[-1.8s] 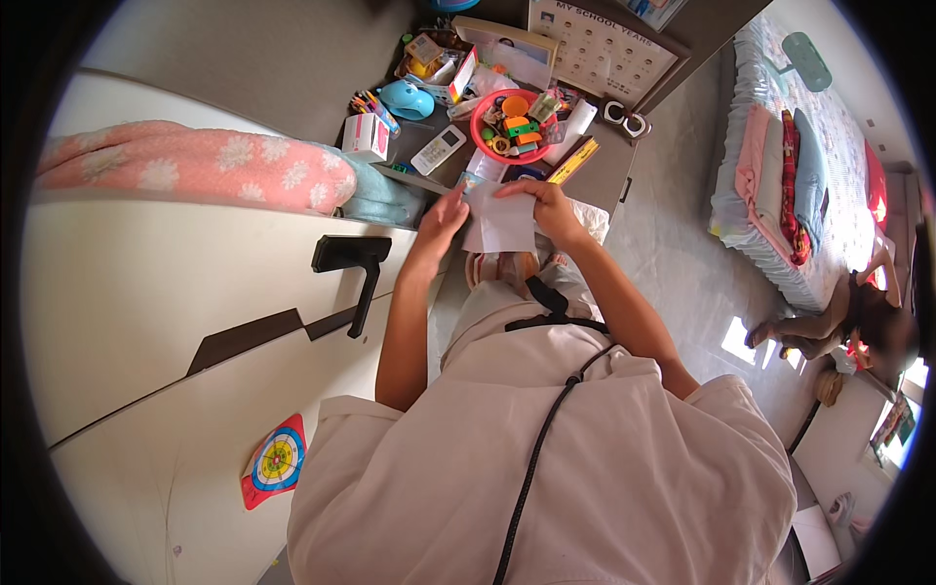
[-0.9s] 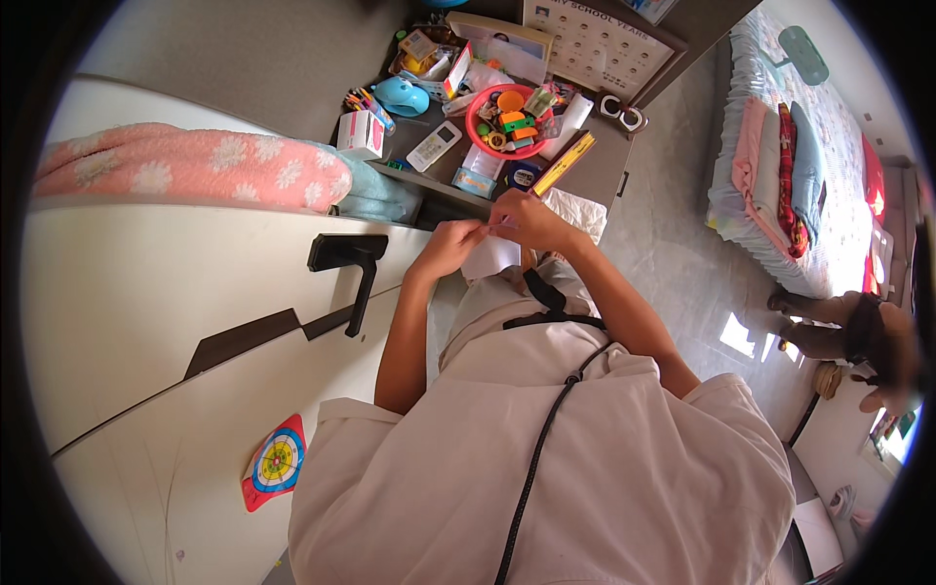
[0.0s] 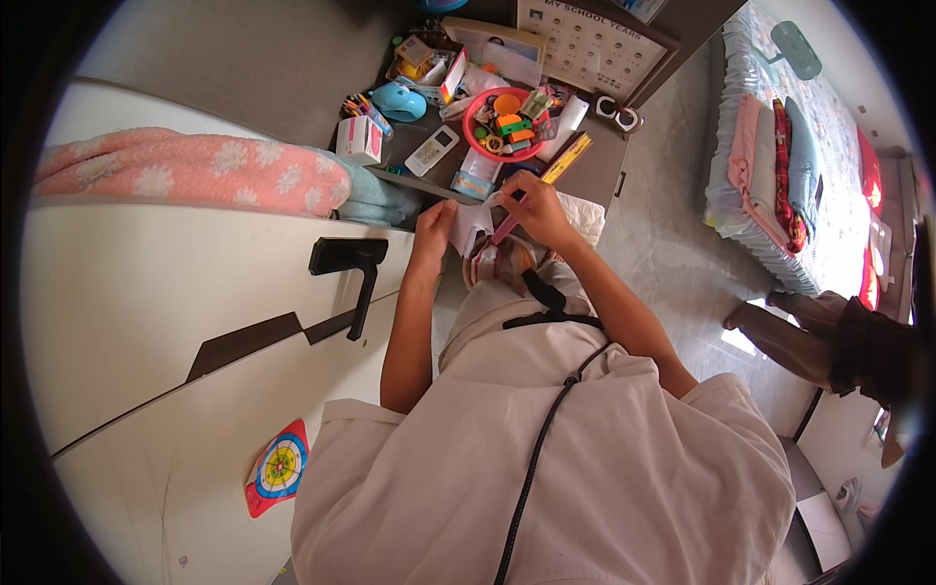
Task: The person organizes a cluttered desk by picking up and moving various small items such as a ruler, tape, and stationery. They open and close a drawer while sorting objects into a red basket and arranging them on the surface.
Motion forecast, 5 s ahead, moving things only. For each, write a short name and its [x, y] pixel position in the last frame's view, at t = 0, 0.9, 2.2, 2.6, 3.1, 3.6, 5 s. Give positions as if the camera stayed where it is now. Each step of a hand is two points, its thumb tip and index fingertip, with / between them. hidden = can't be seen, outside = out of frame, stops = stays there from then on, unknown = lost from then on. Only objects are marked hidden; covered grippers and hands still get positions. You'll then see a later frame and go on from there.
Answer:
white paper sheet: [472, 224] [466, 223] [482, 203] [476, 190] [486, 186] [489, 206] [478, 234]
left hand: [451, 202]/[463, 211] [456, 200]/[456, 203] [476, 175]/[479, 183] [453, 174]/[459, 174] [462, 170]/[475, 169] [485, 193]/[473, 190] [478, 225]/[482, 227]
right hand: [502, 200]/[507, 196] [534, 169]/[535, 167] [499, 189]/[504, 184] [512, 174]/[517, 172] [494, 175]/[497, 171] [491, 197]/[496, 189] [481, 224]/[490, 218]

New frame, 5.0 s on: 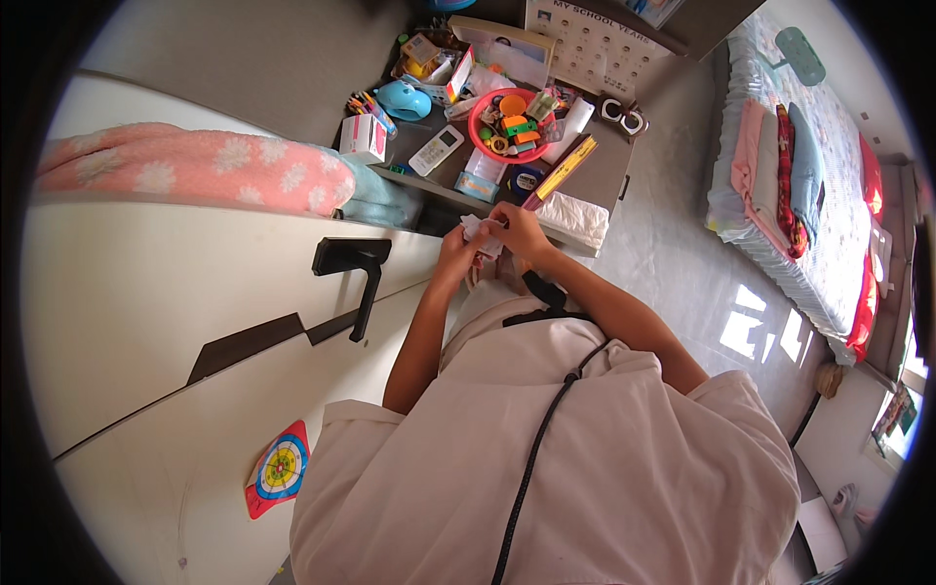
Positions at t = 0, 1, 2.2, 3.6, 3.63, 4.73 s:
white paper sheet: [481, 235] [497, 282] hidden hidden hidden hidden
red basket of small items: [510, 126] [510, 126] [510, 126] [473, 141] [468, 142] [450, 154]
left hand: [482, 226]/[485, 229] [494, 281]/[493, 280] [477, 200]/[478, 205] [460, 178]/[456, 171] [456, 180]/[452, 174] [450, 191]/[441, 195]
right hand: [485, 225]/[493, 220] [512, 275]/[512, 280] [529, 221]/[522, 225] [556, 131]/[579, 125] [555, 133]/[580, 125] [573, 123]/[580, 125]

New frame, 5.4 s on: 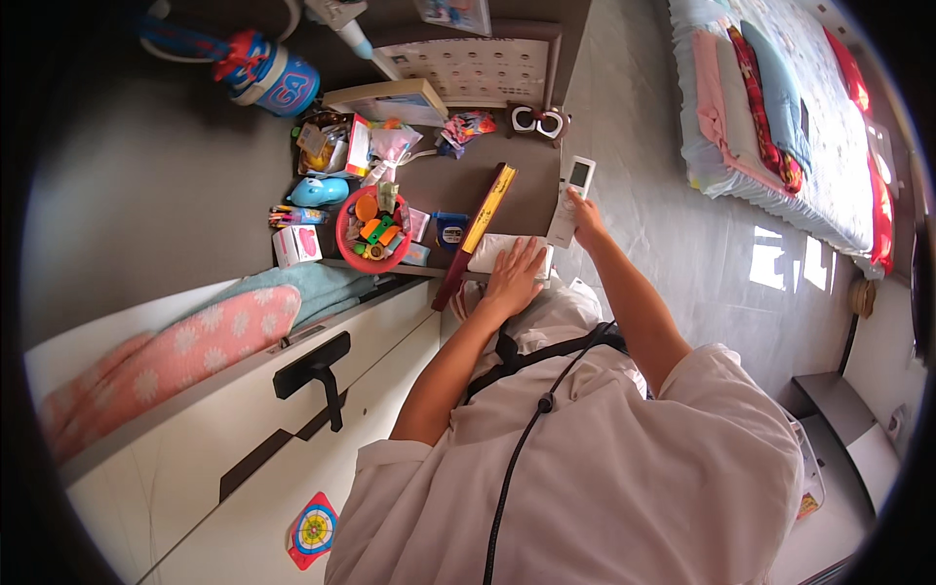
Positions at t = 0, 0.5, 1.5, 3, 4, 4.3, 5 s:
long white remote control: [572, 200] [567, 206] [650, 216] [618, 209] [618, 219] [618, 219] hidden
drawer with black handle: [563, 187] [558, 195] [630, 206] [648, 207] [648, 202] [641, 204] [566, 193]
right hand: [571, 188]/[564, 192] [565, 191]/[554, 198] [648, 204]/[641, 207] [617, 240]/[625, 219] [625, 241]/[643, 222] [621, 230]/[644, 228] [555, 210]/[551, 222]

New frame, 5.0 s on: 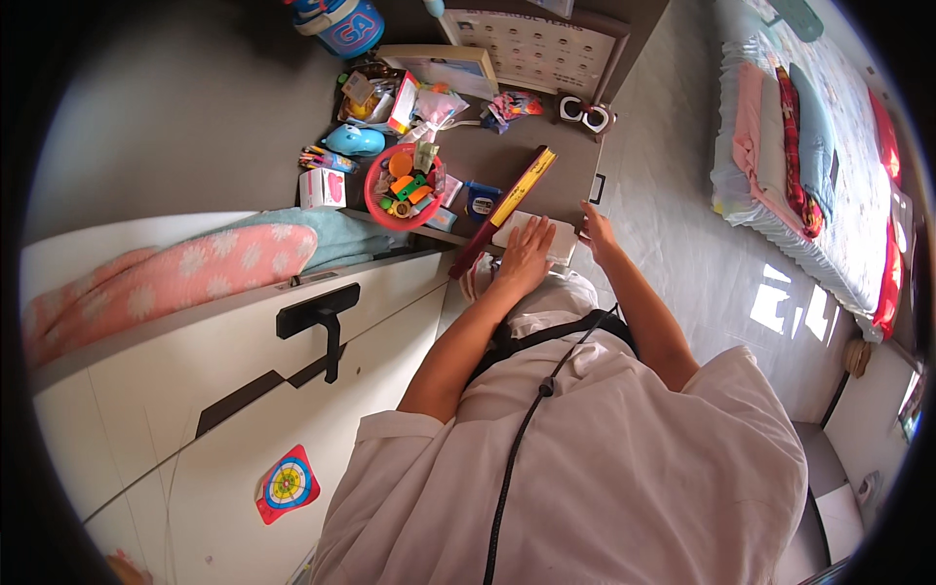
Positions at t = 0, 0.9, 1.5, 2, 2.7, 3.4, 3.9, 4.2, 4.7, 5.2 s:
small white tube: [414, 135] [414, 135] [398, 120] [367, 88] [371, 107] [371, 107] [371, 107] [371, 107] hidden hidden
small wrapped flower bouquet: [437, 105] [437, 105] [437, 105] [437, 105] [437, 105] [433, 113] [420, 146] [422, 148] [371, 101] [372, 93]
left hand: [549, 262]/[552, 224] [505, 234]/[493, 198] [497, 220]/[483, 189] [497, 220]/[482, 190] [492, 223]/[471, 194] [466, 194]/[459, 183] [422, 151]/[423, 147] [423, 156]/[419, 146] [407, 179]/[396, 170] [415, 190]/[409, 181]
right hand: [584, 203]/[577, 214] [460, 148]/[449, 136] [424, 116]/[417, 111] [395, 107]/[391, 107] [426, 136]/[426, 133] [467, 138]/[464, 137] [466, 174]/[460, 166] [434, 152]/[432, 130] [377, 93]/[373, 80] [375, 84]/[370, 72]

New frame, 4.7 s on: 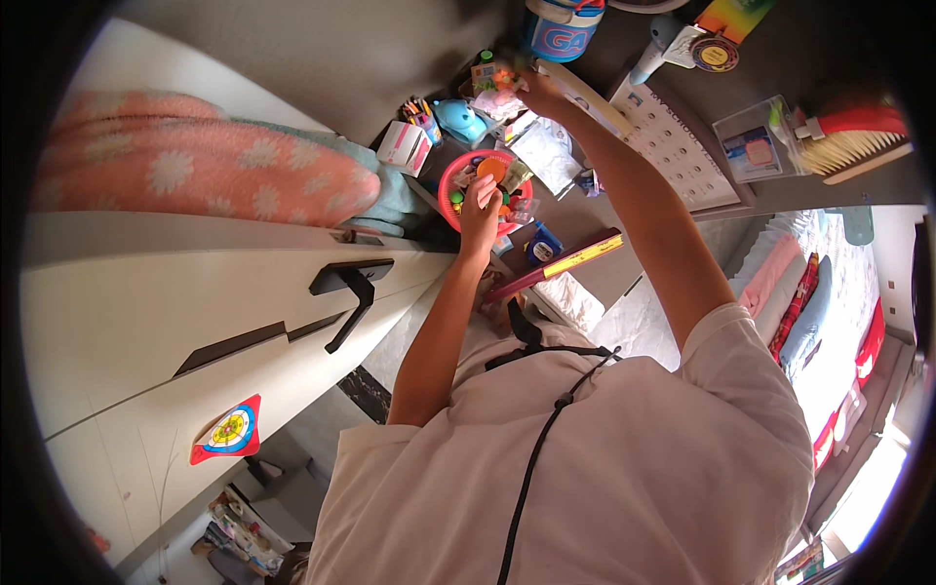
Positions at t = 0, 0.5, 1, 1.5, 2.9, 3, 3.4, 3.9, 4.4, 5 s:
clear plastic sleeve with papers: [546, 149] [546, 149] [546, 149] [546, 149] [547, 139] [542, 138] [535, 137] [543, 139] [578, 131] [570, 102]
left hand: [499, 191]/[491, 174] [497, 203]/[492, 190] [500, 207]/[497, 196] [495, 216]/[491, 204] [500, 225]/[502, 216] [498, 225]/[499, 217] [502, 223]/[501, 211] [534, 193]/[533, 181] [562, 146]/[557, 141] [543, 100]/[567, 103]
right hand: [513, 92]/[515, 77] [509, 79]/[509, 64] [514, 87]/[513, 78] [513, 98]/[517, 68] [544, 140]/[557, 142] [539, 140]/[554, 140] [530, 146]/[554, 139] [551, 153]/[563, 153] [578, 154]/[583, 151] [547, 107]/[557, 103]

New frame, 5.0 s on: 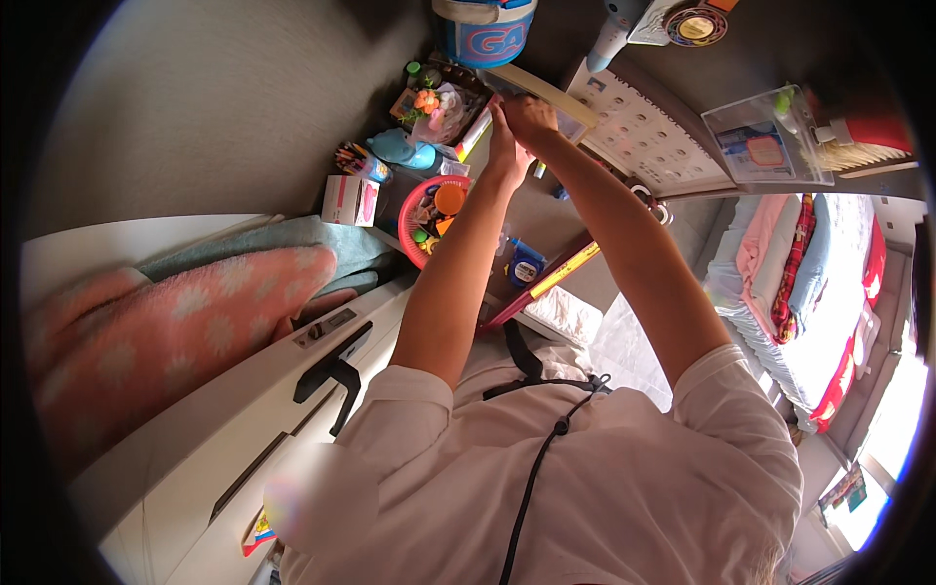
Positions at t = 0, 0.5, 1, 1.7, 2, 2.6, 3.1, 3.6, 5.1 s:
clear plastic sleeve with papers: [518, 117] [515, 123] [521, 115] [519, 110] [515, 109] [521, 118] [579, 79] [576, 89] [556, 91]
left hand: [489, 104]/[517, 98] [487, 120]/[500, 120] [498, 122]/[506, 123] [495, 112]/[502, 116] [480, 116]/[493, 117] [501, 124]/[501, 117] [544, 107]/[545, 86] [542, 113]/[550, 88] [537, 102]/[546, 78]
right hand: [496, 109]/[506, 100] [505, 113]/[507, 104] [525, 136]/[549, 115] [517, 132]/[540, 105] [498, 119]/[532, 91] [561, 153]/[561, 146] [631, 126]/[627, 107] [621, 129]/[617, 115] [571, 105]/[573, 93]

